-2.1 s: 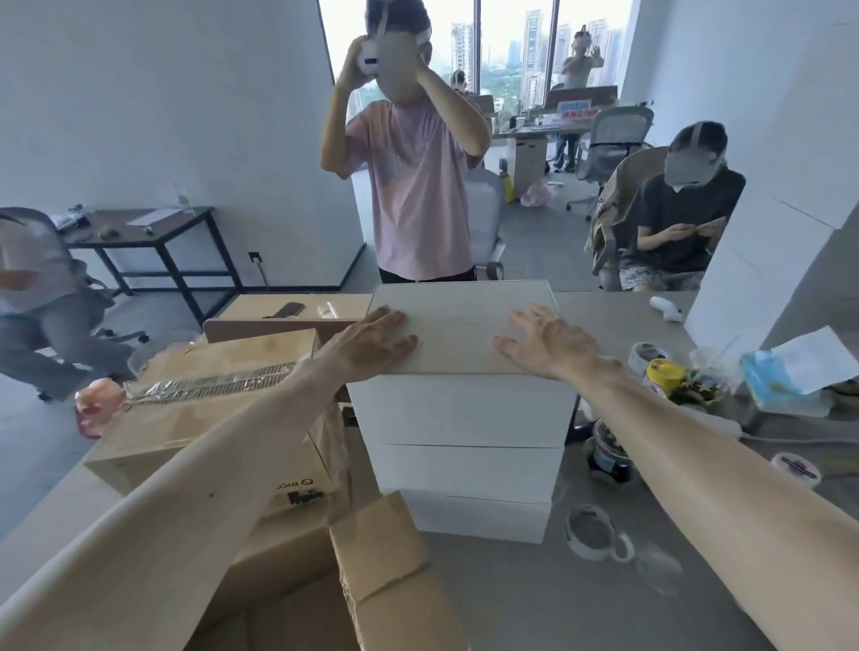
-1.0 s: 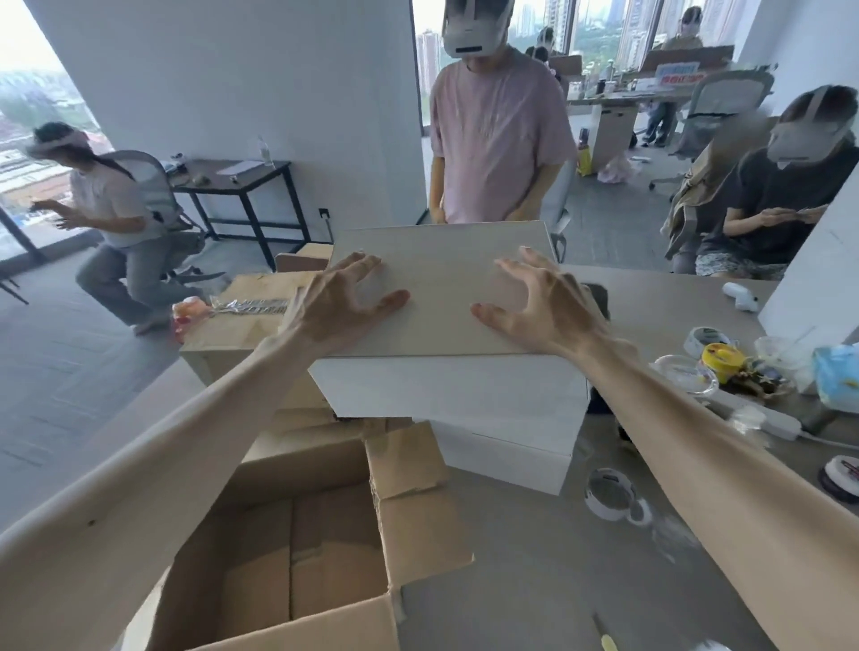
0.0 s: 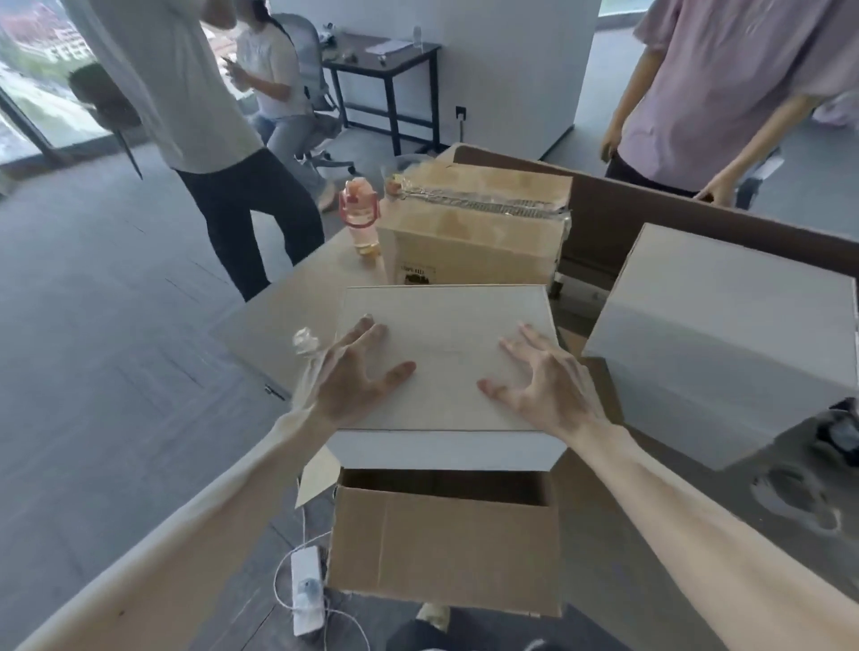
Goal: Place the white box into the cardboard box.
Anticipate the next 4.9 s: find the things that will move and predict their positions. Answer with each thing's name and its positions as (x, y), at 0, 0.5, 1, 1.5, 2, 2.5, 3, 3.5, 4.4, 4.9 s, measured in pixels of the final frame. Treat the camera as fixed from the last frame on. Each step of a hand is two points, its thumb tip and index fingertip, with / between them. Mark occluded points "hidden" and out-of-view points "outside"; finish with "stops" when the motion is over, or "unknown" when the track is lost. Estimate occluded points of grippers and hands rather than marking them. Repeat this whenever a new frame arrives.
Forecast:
white box: (446, 369) (436, 402) (440, 420) (444, 431) (444, 431) (444, 431) (444, 431) (444, 431) (448, 397) (462, 415)
brown cardboard box: (446, 503) (446, 503) (446, 503) (446, 503) (442, 472) (438, 465) (440, 465) (443, 467) (443, 418) (454, 430)
left hand: (413, 360)/(384, 320) (405, 396)/(385, 355) (413, 425)/(393, 384) (386, 413)/(375, 391) (331, 394)/(314, 402) (304, 383)/(298, 387) (361, 441)/(381, 418) (344, 510)/(373, 450) (379, 318)/(392, 337) (364, 336)/(395, 344)
right hand: (475, 380)/(503, 336) (469, 418)/(497, 374) (465, 442)/(491, 406) (536, 426)/(541, 413) (588, 402)/(596, 413) (548, 379)/(566, 402) (514, 459)/(512, 423) (548, 528)/(526, 455) (519, 443)/(551, 431) (534, 461)/(567, 458)

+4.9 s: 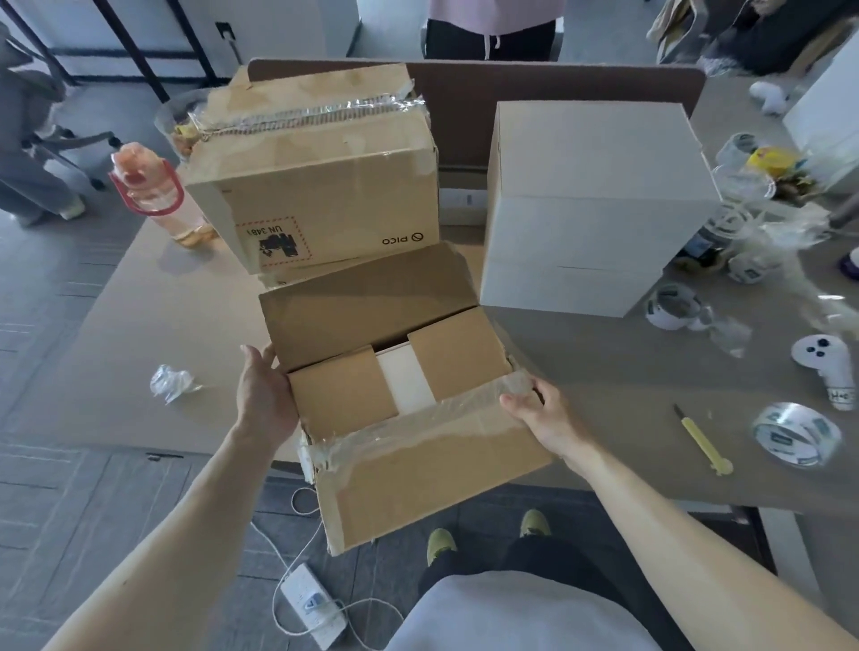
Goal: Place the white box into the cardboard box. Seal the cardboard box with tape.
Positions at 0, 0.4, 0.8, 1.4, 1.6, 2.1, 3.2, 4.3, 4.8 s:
white box: (405, 380) (456, 387) hidden hidden hidden hidden hidden hidden hidden
brown cardboard box: (409, 403) (459, 418) (521, 411) (605, 403) (615, 394) (608, 392) (594, 398) stops
roll of clear packing tape: (796, 435) (796, 435) (796, 435) (796, 435) (796, 435) (793, 447) (839, 407) (563, 370) (544, 368)
left hand: (248, 346)/(293, 339) (374, 348)/(372, 339) (454, 357)/(447, 327) (547, 345)/(555, 319) (669, 409)/(658, 352) (685, 407)/(649, 348) (774, 339)/(746, 365) (462, 365)/(461, 377) (478, 375)/(480, 392)
right hand: (498, 391)/(520, 370) (551, 414)/(554, 411) (615, 404)/(617, 400) (705, 410)/(699, 407) (719, 412)/(703, 408) (766, 413)/(779, 427) (855, 394)/(798, 373) (534, 348)/(586, 360) (510, 349)/(564, 346)

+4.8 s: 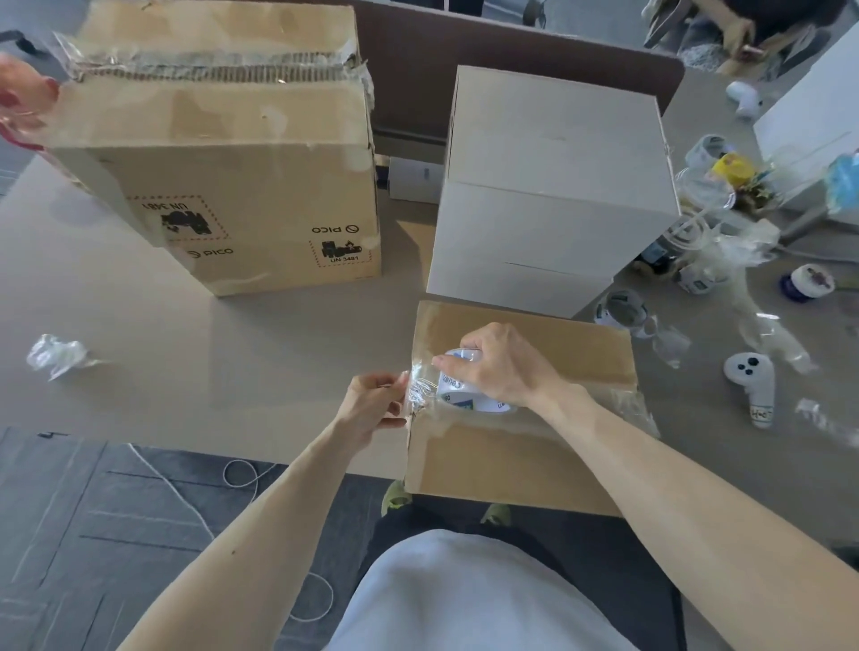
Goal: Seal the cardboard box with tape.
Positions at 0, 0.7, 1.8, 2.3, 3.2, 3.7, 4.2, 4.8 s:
brown cardboard box: (523, 407) (529, 413) (556, 409) (549, 410) (552, 408) (564, 409) (547, 404) (542, 404)
roll of clear packing tape: (472, 381) (466, 378) (597, 382) (598, 401) (636, 407) (681, 430) (627, 422) (613, 414)
left hand: (409, 376)/(409, 394) (448, 383)/(414, 334) (525, 388)/(489, 325) (531, 420)/(497, 336) (575, 425)/(533, 342) (578, 425)/(536, 341) (549, 419)/(505, 338) (537, 415)/(492, 338)
right hand: (437, 358)/(494, 361) (461, 366)/(505, 386) (608, 349)/(643, 384) (594, 377)/(650, 398) (660, 390)/(696, 409) (659, 405)/(721, 415) (614, 396)/(656, 407) (653, 368)/(657, 402)

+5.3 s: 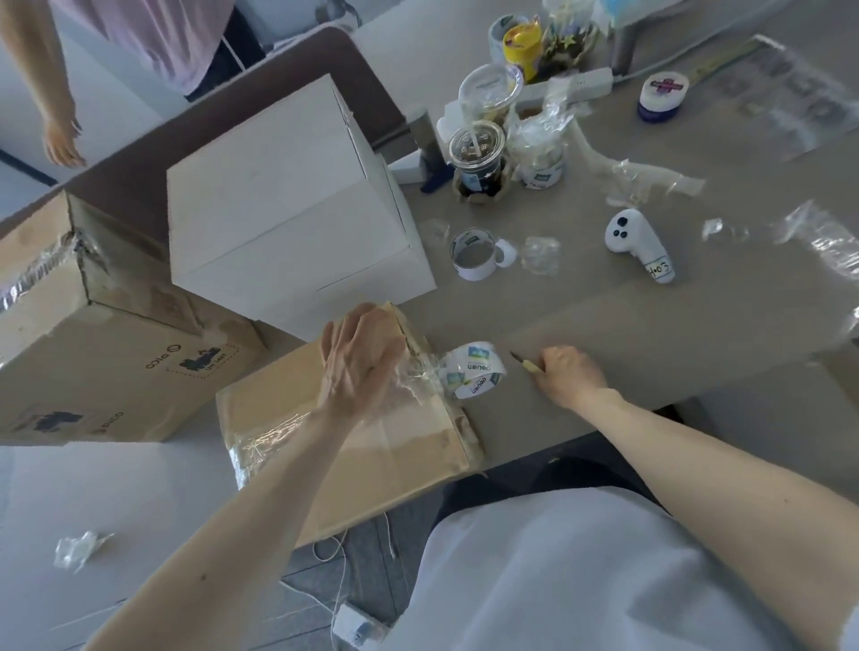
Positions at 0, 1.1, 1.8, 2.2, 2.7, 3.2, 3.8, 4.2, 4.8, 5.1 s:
roll of clear packing tape: (471, 369) (494, 363) (509, 356) (509, 330) (518, 318) (557, 345) (595, 345) (587, 345) (576, 342) (574, 344)
yellow utility knife: (532, 366) (492, 386) (460, 374) (502, 398) (515, 379) (530, 390) (530, 390) (530, 390) (530, 390) hidden
left hand: (396, 336)/(391, 325) (471, 357)/(463, 351) (475, 356)/(473, 351) (485, 336)/(477, 329) (491, 325)/(482, 318) (520, 343)/(535, 321) (548, 344)/(541, 323) (552, 343)/(528, 322) (483, 266)/(485, 268) (377, 338)/(376, 307)
right hand: (534, 365)/(549, 371) (491, 388)/(489, 393) (463, 371)/(462, 381) (502, 400)/(505, 400) (515, 376)/(548, 345) (572, 364)/(586, 339) (614, 354)/(620, 328) (608, 356)/(607, 326) (571, 349)/(575, 305) (398, 350)/(394, 300)

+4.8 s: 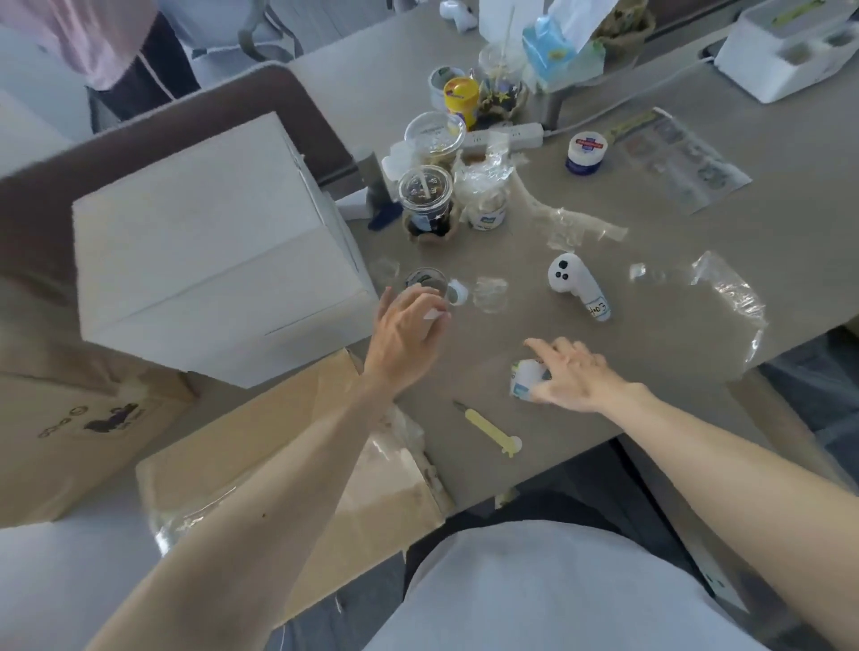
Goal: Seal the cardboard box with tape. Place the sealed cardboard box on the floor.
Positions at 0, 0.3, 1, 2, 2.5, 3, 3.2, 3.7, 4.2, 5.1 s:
brown cardboard box: (295, 483) (295, 483) (267, 507) (257, 516) (258, 512) (257, 528) (202, 579) outside outside outside
left hand: (441, 312)/(443, 314) (334, 393)/(330, 358) (211, 489)/(162, 455) (137, 510)/(119, 476) (236, 526)/(187, 475) (234, 557)/(173, 510) (182, 617)/(99, 586) outside outside outside
right hand: (529, 390)/(527, 344) (359, 406)/(352, 352) (319, 437)/(350, 348) (325, 402)/(350, 347) (311, 489)/(311, 407) (307, 492)/(301, 411) (258, 529)/(241, 450) outside outside outside

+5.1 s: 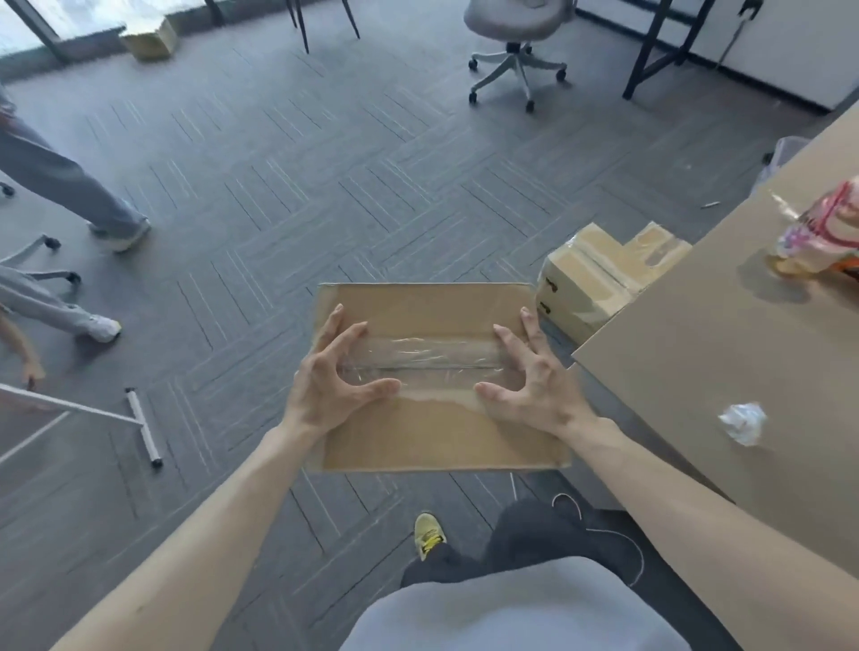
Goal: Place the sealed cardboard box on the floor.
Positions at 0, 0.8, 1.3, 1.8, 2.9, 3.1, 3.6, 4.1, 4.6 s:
brown cardboard box: (436, 373) (502, 188) (565, 173) (596, 209) (613, 235) stops
left hand: (399, 386)/(369, 318) (474, 180)/(477, 134) (542, 159)/(551, 131) (581, 195)/(590, 178) (604, 223)/(610, 208) (617, 206)/(623, 196) (695, 189)/(715, 186) (683, 416)/(743, 424) outside
right hand: (477, 387)/(496, 323) (526, 202)/(563, 177) (579, 187)/(617, 172) (606, 224)/(638, 219) (625, 248)/(652, 246) (636, 222)/(658, 225) (694, 205)/(738, 202) (697, 545)/(781, 602) outside

